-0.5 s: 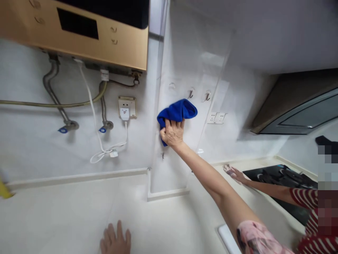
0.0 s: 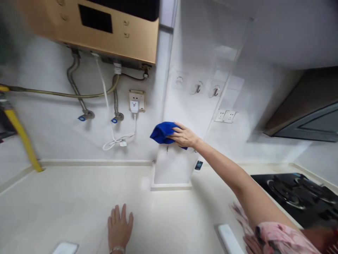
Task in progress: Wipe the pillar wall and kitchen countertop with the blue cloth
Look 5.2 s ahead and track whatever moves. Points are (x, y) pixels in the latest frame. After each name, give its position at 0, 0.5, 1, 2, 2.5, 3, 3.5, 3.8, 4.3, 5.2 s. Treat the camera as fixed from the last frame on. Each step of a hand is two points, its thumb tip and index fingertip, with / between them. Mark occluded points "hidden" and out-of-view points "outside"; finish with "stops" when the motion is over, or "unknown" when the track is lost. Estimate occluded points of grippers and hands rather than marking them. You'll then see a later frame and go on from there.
blue cloth: (166, 133) (177, 113) (181, 119) (165, 196) (162, 208) (158, 225) (151, 221) (157, 233) (140, 221) (138, 219)
left hand: (127, 217)/(123, 206) (129, 215)/(123, 206) (129, 215)/(123, 206) (132, 214)/(126, 205) (131, 214)/(127, 206) (143, 218)/(160, 218) (141, 219)/(146, 215) (147, 239)/(145, 243) (129, 212)/(122, 204) (144, 222)/(139, 211)
right hand: (174, 140)/(166, 138) (173, 125)/(170, 118) (178, 130)/(175, 120) (163, 203)/(158, 199) unknown

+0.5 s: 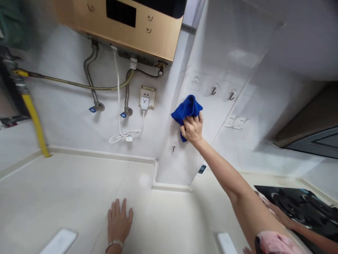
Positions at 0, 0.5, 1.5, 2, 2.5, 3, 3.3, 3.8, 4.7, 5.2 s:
blue cloth: (187, 114) (190, 120) (165, 196) (161, 208) (156, 225) (151, 219) (156, 233) (138, 218) (137, 215) (136, 213)
left hand: (128, 211)/(123, 200) (127, 210)/(123, 201) (131, 209)/(126, 200) (130, 209)/(126, 201) (142, 215)/(159, 217) (142, 217)/(146, 213) (146, 238)/(142, 241) (129, 207)/(122, 199) (142, 219)/(138, 207) (145, 206)/(139, 196)
right hand: (182, 125)/(179, 118) (186, 131)/(184, 121) (163, 203)/(157, 198) unknown

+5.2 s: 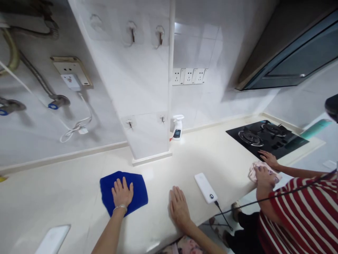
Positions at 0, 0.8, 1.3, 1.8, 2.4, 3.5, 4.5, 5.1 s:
blue cloth: (124, 191) (122, 165) (121, 161) (121, 178) (117, 186) (121, 163) (120, 198) (67, 191)
left hand: (130, 183)/(123, 178) (129, 159)/(130, 153) (129, 156)/(129, 150) (128, 172)/(125, 165) (125, 181)/(125, 172) (129, 158)/(127, 153) (129, 191)/(130, 181) (76, 182)/(71, 179)
right hand: (174, 201)/(170, 190) (171, 206)/(169, 192) (168, 207)/(166, 193) (174, 202)/(170, 190) (174, 202)/(170, 189) (174, 202)/(170, 188) (173, 205)/(171, 193) (172, 208)/(170, 194)

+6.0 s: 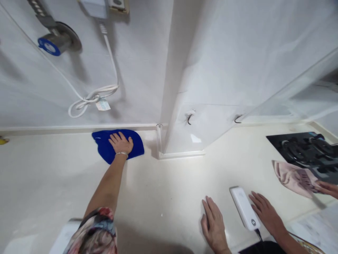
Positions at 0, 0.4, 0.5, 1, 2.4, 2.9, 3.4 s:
blue cloth: (118, 145) (140, 153) (142, 164) (183, 199) (129, 222) (182, 217) (150, 192)
left hand: (129, 138)/(118, 133) (151, 152)/(148, 143) (154, 162)/(149, 151) (194, 199)/(195, 185) (142, 213)/(132, 198) (196, 220)/(194, 201) (162, 192)/(163, 178)
right hand: (204, 216)/(202, 203) (206, 214)/(205, 201) (206, 214)/(205, 201) (212, 217)/(209, 206) (276, 205)/(261, 202) (251, 214)/(245, 203) unknown

